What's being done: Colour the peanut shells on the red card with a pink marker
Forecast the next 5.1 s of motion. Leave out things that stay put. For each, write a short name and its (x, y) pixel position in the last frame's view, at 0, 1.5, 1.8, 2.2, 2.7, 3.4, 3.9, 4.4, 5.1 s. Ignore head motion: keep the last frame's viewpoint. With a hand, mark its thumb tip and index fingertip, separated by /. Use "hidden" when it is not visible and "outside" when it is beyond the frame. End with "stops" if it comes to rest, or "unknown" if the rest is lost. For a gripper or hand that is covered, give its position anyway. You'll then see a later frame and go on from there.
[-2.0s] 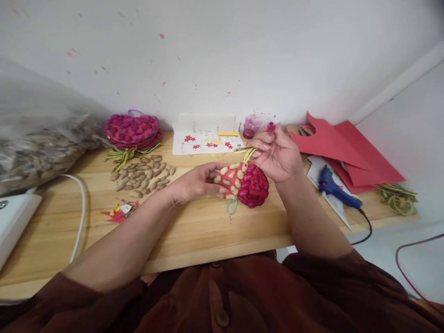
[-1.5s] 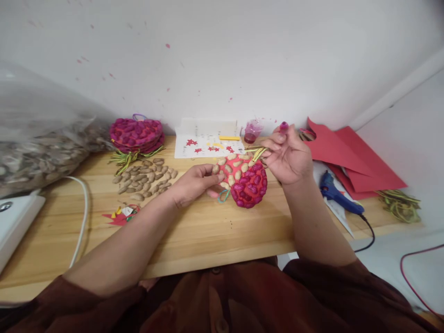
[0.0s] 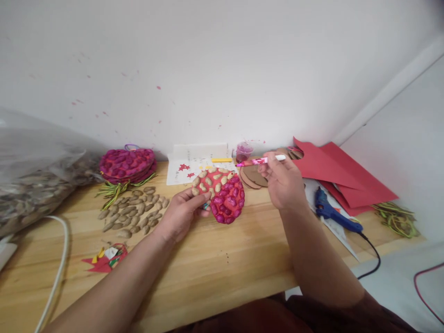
pink marker with white barrel: (262, 161) (257, 166) (252, 171) (252, 171) (253, 171) (247, 174) stops
right hand: (270, 151)/(265, 157) (259, 164)/(257, 164) (252, 170)/(250, 169) (252, 170)/(251, 168) (254, 171)/(252, 168) (247, 175)/(246, 173) stops

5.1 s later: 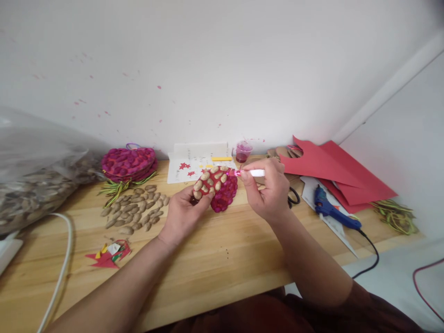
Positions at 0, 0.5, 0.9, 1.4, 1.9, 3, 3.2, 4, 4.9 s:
pink marker with white barrel: (246, 173) (252, 168) (252, 169) (257, 164) (255, 167) (247, 172) (249, 170) (259, 162) (259, 162)
left hand: (216, 193)/(214, 193) (215, 194)/(212, 195) (215, 194)/(210, 197) (214, 193)/(208, 198) (215, 192)/(208, 195) (214, 190)/(207, 191) (215, 192)/(206, 195) (212, 191)/(200, 199) (211, 192)/(196, 200)
right hand: (244, 173)/(246, 172) (253, 167)/(253, 166) (253, 168)/(252, 167) (258, 164)/(257, 163) (255, 167)/(254, 164) (246, 173)/(245, 171) (248, 171)/(247, 169) (262, 159)/(261, 164) (262, 159)/(260, 164)

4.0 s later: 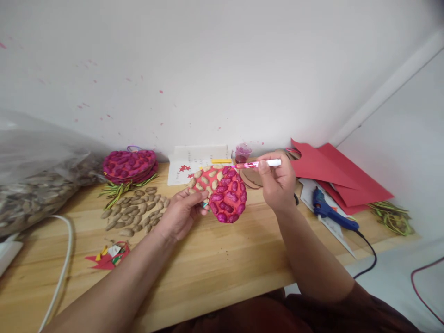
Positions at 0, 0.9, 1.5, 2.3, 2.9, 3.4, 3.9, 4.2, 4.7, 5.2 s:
red card ornament with peanut shells: (221, 191) (221, 192) (222, 193) (221, 192) (218, 190) (212, 186) stops
pink marker with white barrel: (258, 164) (258, 165) (259, 165) (260, 164) (250, 173) (256, 162) (250, 144) (248, 145) (255, 140) (243, 168)
left hand: (213, 193)/(200, 200) (212, 194)/(197, 202) (215, 196)/(197, 203) (215, 195)/(198, 202) (216, 194)/(207, 197) (210, 189)/(200, 192) (210, 189)/(200, 193) (209, 190)/(202, 192) (210, 189)/(204, 191) (213, 189)/(207, 193)
right hand: (261, 162)/(260, 166) (262, 161)/(259, 166) (263, 160)/(262, 165) (264, 160)/(262, 165) (249, 174)/(248, 171) (259, 159)/(258, 160) (247, 142)/(249, 145) (245, 145)/(248, 148) (254, 135)/(255, 139) (244, 167)/(243, 166)

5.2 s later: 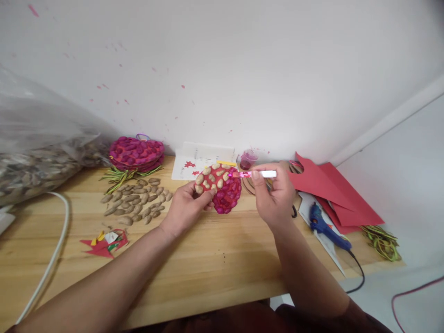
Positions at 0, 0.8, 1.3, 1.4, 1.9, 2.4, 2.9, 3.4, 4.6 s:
pink marker with white barrel: (254, 174) (251, 180) (249, 184) (248, 184) (248, 186) (249, 184) (245, 187) (246, 187) (253, 181)
left hand: (220, 190)/(212, 193) (219, 192)/(214, 195) (218, 192)/(213, 195) (218, 191)/(212, 194) (218, 192)/(213, 197) (218, 193)/(212, 197) (219, 192)/(212, 197) (219, 190)/(210, 192) (217, 191)/(202, 196)
right hand: (255, 173)/(254, 172) (251, 180)/(250, 178) (246, 185)/(245, 183) (245, 186)/(243, 185) (244, 187)/(242, 184) (245, 185)/(244, 183) (241, 188)/(239, 187) (241, 188)/(241, 186) (250, 182)/(249, 181)

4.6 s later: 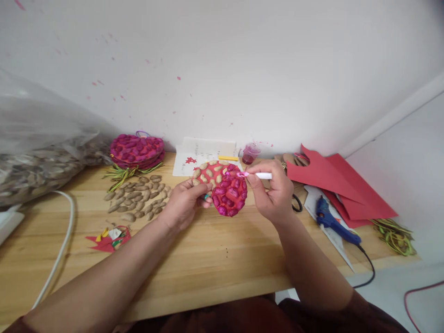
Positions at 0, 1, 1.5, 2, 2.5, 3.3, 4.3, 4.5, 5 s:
left hand: (218, 186)/(203, 191) (217, 186)/(200, 193) (218, 186)/(199, 193) (218, 187)/(202, 193) (221, 188)/(211, 189) (219, 188)/(211, 192) stops
right hand: (251, 177)/(250, 175) (254, 174)/(253, 172) (254, 174)/(252, 172) (251, 176)/(250, 174) (251, 177)/(249, 176) (250, 177)/(249, 176) (258, 173)/(256, 172) stops

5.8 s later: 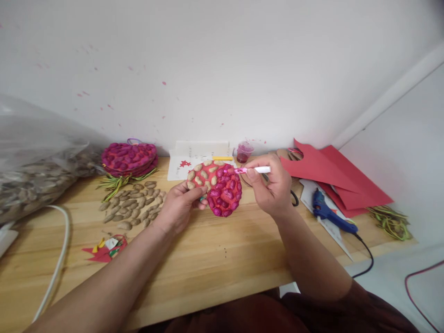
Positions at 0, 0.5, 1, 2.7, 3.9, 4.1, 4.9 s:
pink marker with white barrel: (251, 170) (251, 170) (249, 172) (257, 138) (241, 167) (243, 169) (247, 169)
left hand: (211, 189)/(197, 194) (212, 188)/(196, 194) (213, 189)/(200, 192) (211, 186)/(198, 190) (215, 188)/(210, 192) (214, 187)/(210, 191) (213, 189)/(209, 196)
right hand: (250, 170)/(248, 170) (250, 171)/(248, 170) (248, 171)/(246, 171) (254, 135)/(254, 139) (243, 163)/(243, 164) (244, 169)/(244, 166) (247, 169)/(248, 167)

